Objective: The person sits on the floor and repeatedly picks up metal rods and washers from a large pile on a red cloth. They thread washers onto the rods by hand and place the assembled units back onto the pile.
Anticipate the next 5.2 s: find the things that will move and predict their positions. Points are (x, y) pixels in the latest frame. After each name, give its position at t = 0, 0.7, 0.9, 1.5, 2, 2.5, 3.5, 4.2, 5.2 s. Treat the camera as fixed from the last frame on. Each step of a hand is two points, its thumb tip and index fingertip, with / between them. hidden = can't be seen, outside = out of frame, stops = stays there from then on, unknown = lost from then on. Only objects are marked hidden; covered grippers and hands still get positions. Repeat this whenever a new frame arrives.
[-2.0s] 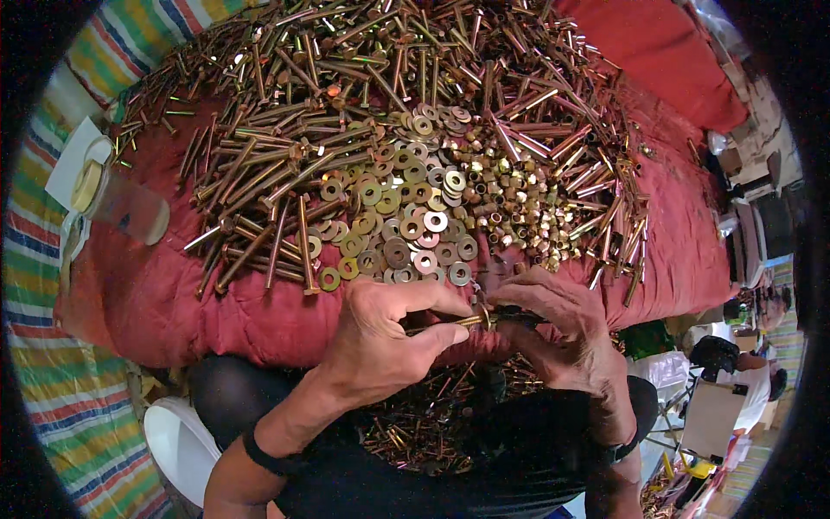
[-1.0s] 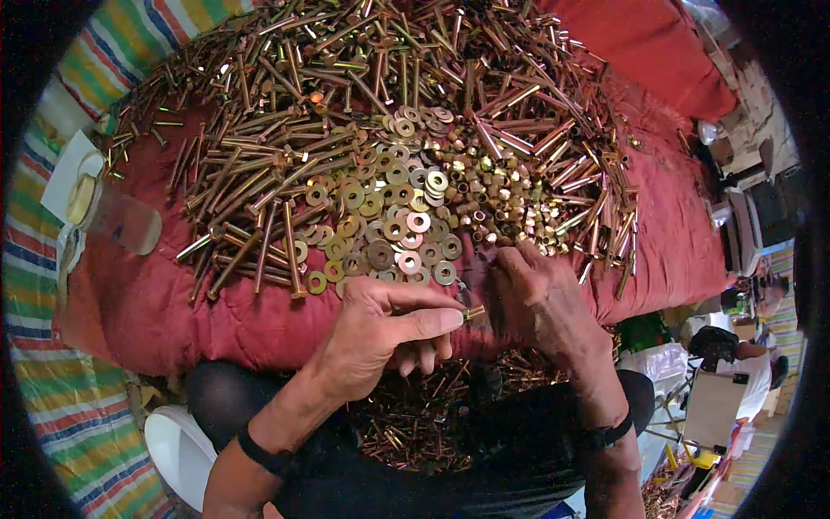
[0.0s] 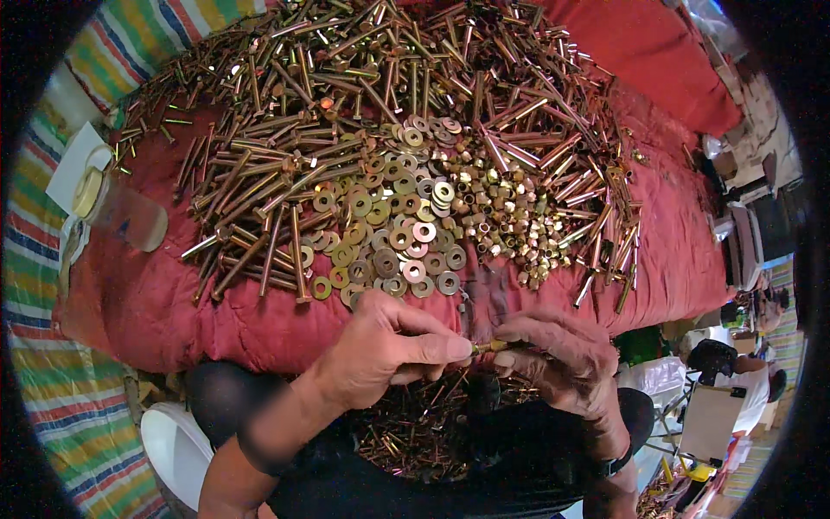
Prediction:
long brass-colored hex bolt: (454, 352) (462, 352) (465, 345) (458, 348) (459, 350) (462, 351) (440, 302) (441, 307) (454, 352)
small brass nut: (498, 345) (502, 343) (502, 338) (497, 346) (500, 348) (506, 349) (524, 278) hidden hidden
left hand: (461, 346)/(460, 354) (457, 360)/(466, 341) (469, 358)/(472, 333) (463, 347)/(460, 347) (467, 352)/(462, 347) (470, 358)/(464, 352) (437, 305)/(438, 298) (440, 308)/(438, 301) (461, 348)/(459, 358)
right hand: (496, 365)/(504, 336) (505, 332)/(496, 338) (508, 327)/(497, 332) (504, 352)/(500, 324) (506, 361)/(501, 327) (502, 369)/(504, 338) (526, 299)/(528, 278) (499, 267)/(501, 248) (499, 367)/(494, 333)

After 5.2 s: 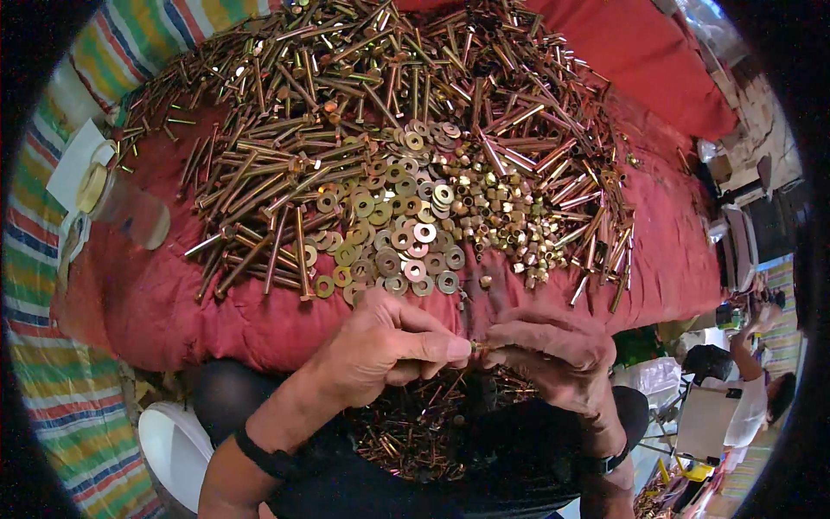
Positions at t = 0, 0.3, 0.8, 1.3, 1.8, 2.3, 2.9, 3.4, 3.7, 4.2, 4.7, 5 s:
small brass nut: (485, 346) (490, 345) (496, 345) (501, 336) (506, 347) (505, 354) (498, 346) hidden hidden hidden hidden hidden
long brass-colored hex bolt: (302, 253) (302, 253) (302, 253) (302, 253) (302, 253) (302, 253) (302, 253) (302, 253) (307, 235) (318, 202) (397, 291) (401, 286)
left hand: (460, 344)/(458, 354) (470, 347)/(461, 351) (473, 355)/(466, 348) (469, 353)/(461, 340) (474, 360)/(470, 351) (473, 361)/(469, 358) (466, 351)/(467, 354) (454, 379)/(433, 368) (312, 247)/(295, 237) (325, 224)/(318, 198) (399, 279)/(413, 277) (401, 284)/(413, 277)
right hand: (497, 363)/(493, 330) (496, 368)/(498, 336) (498, 356)/(497, 336) (538, 315)/(519, 338) (507, 341)/(506, 343) (501, 357)/(507, 341) (491, 372)/(498, 335) (566, 276)/(570, 251) (575, 254)/(569, 233) (546, 266)/(533, 261) (458, 294)/(463, 269) (463, 292)/(469, 273)

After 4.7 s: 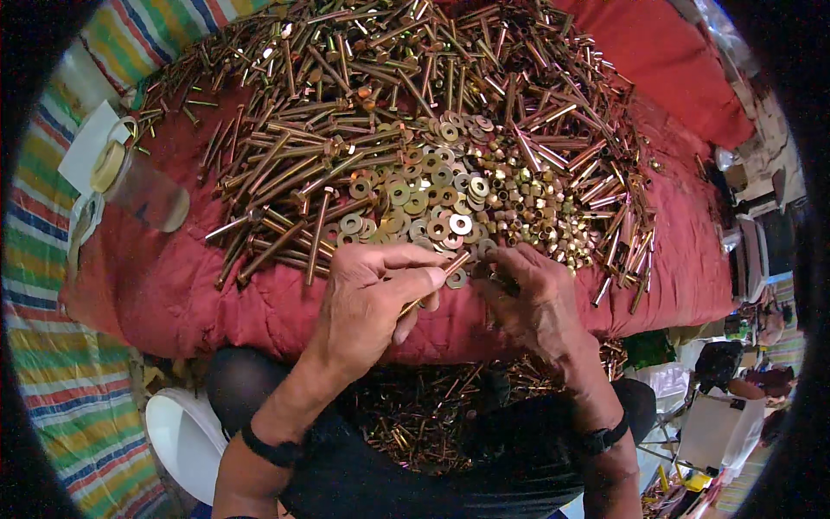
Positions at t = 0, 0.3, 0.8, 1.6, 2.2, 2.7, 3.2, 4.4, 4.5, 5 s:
long brass-colored hex bolt: (434, 282) (438, 276) (458, 298) (493, 314) (447, 323) (475, 268) (474, 290) (461, 306) stops
flat metal washer: hidden (481, 272) (495, 281) (526, 308) hidden hidden hidden hidden hidden hidden
brass-colored metal sleeve: (499, 272) (499, 275) (525, 285) (575, 276) (482, 310) (507, 247) (484, 282) (482, 303) (482, 300) (477, 306)
left hand: (436, 270)/(448, 269) (437, 275)/(448, 268) (458, 302)/(457, 288) (492, 318)/(490, 306) (458, 256)/(475, 270) (482, 276)/(485, 246) (471, 299)/(473, 272) (441, 311)/(472, 284) (441, 307)/(469, 287) (446, 313)/(466, 293)
right hand: (487, 288)/(493, 263) (492, 286)/(498, 267) (507, 302)/(508, 283) (611, 229)/(577, 250) (529, 260)/(497, 254) (577, 247)/(546, 265) (564, 270)/(550, 281) (467, 319)/(472, 285) (466, 319)/(471, 287) (461, 318)/(463, 294)

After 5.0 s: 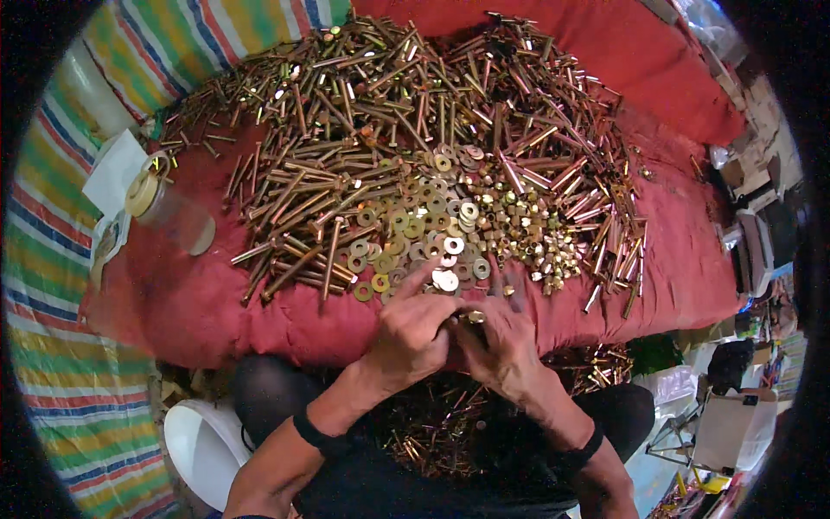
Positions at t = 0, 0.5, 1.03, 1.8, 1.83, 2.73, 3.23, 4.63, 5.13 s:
long brass-colored hex bolt: (456, 318) (441, 291) (463, 310) (471, 345) (471, 345) (477, 339) (479, 346) (482, 391) hidden
brass-colored metal sleeve: (472, 317) (460, 275) (482, 303) (487, 344) (488, 344) (491, 335) (496, 345) hidden hidden
small brass nut: (508, 291) (508, 291) (509, 309) (509, 341) (509, 340) (516, 329) (521, 341) (510, 400) hidden
left hand: (445, 323)/(461, 305) (444, 291)/(467, 273) (469, 311)/(472, 307) (478, 340)/(477, 356) (477, 342)/(477, 356) (484, 348)/(482, 333) (491, 353)/(485, 342) (484, 390)/(482, 382) (347, 249)/(334, 233)
right hand: (459, 328)/(459, 306) (522, 296)/(519, 278) (515, 317)/(509, 281) (511, 356)/(511, 326) (510, 357)/(512, 327) (535, 308)/(525, 336) (528, 333)/(525, 348) (544, 327)/(543, 333) (599, 252)/(596, 225)

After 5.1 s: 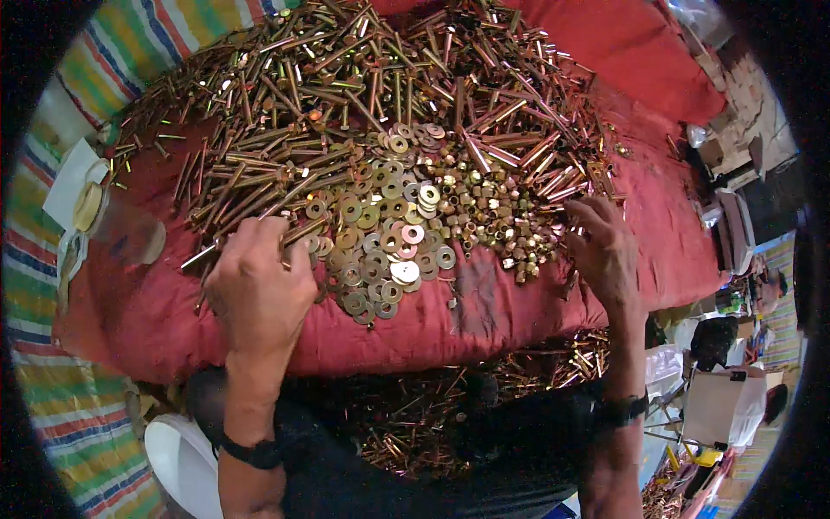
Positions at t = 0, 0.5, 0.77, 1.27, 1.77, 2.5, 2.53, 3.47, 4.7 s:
long brass-colored hex bolt: hidden hidden hidden (303, 235) (377, 280) (443, 292) (447, 294) (439, 282) (436, 317)
flat metal washer: hidden hidden hidden (424, 267) (431, 267) (428, 298) (430, 301) (416, 292) hidden
brass-colored metal sleeve: hidden hidden (457, 269) (446, 261) (458, 255) (529, 257) (527, 258) (520, 248) (438, 316)
left hand: (297, 246)/(282, 229) (305, 243)/(315, 216) (317, 240)/(316, 223) (314, 235)/(296, 231) (361, 291)/(348, 290) (420, 307)/(403, 307) (421, 309)/(405, 307) (404, 303)/(380, 302) (431, 319)/(439, 312)
right hand: (576, 234)/(572, 205) (579, 196)/(571, 189) (448, 286)/(445, 269) (433, 275)/(427, 271) (439, 271)/(440, 276) (572, 208)/(525, 228) (577, 206)/(532, 220) (513, 213)/(509, 212) (520, 284)/(512, 256)

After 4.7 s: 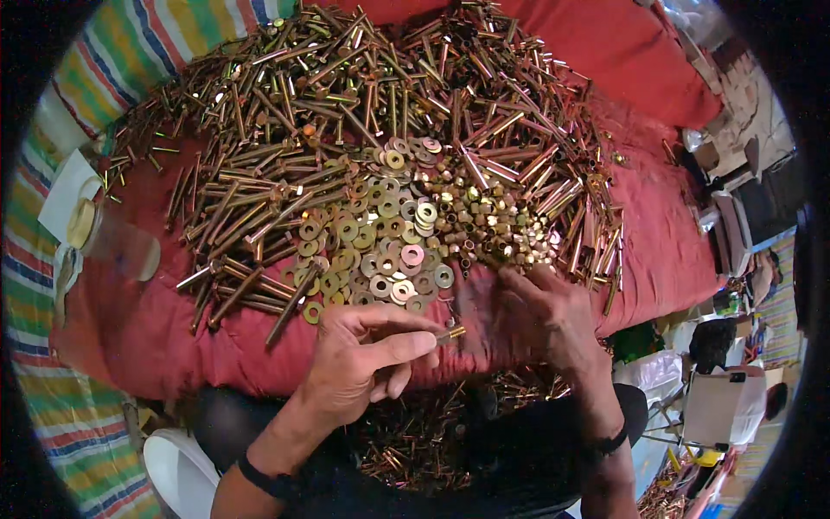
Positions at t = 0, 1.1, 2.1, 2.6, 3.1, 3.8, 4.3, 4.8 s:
long brass-colored hex bolt: (434, 339) (435, 364) (441, 360) (442, 361) (435, 356) hidden hidden hidden
brass-colored metal sleeve: (437, 337) (446, 363) (456, 358) (457, 361) hidden hidden hidden hidden
long brass-colored hex bolt: (292, 306) (292, 306) (292, 306) (292, 306) (292, 306) (300, 289) (299, 283) (382, 311)
left hand: (430, 341)/(438, 332) (443, 356)/(444, 368) (450, 360)/(451, 362) (446, 359)/(450, 365) (444, 360)/(445, 369) (300, 299)/(291, 278) (299, 264)/(314, 253) (381, 306)/(391, 307)
right hand: (518, 300)/(510, 272) (484, 371)/(481, 343) (496, 349)/(497, 342) (487, 360)/(491, 341) (469, 370)/(480, 348) (572, 258)/(568, 237) (561, 230)/(551, 221) (453, 288)/(455, 266)

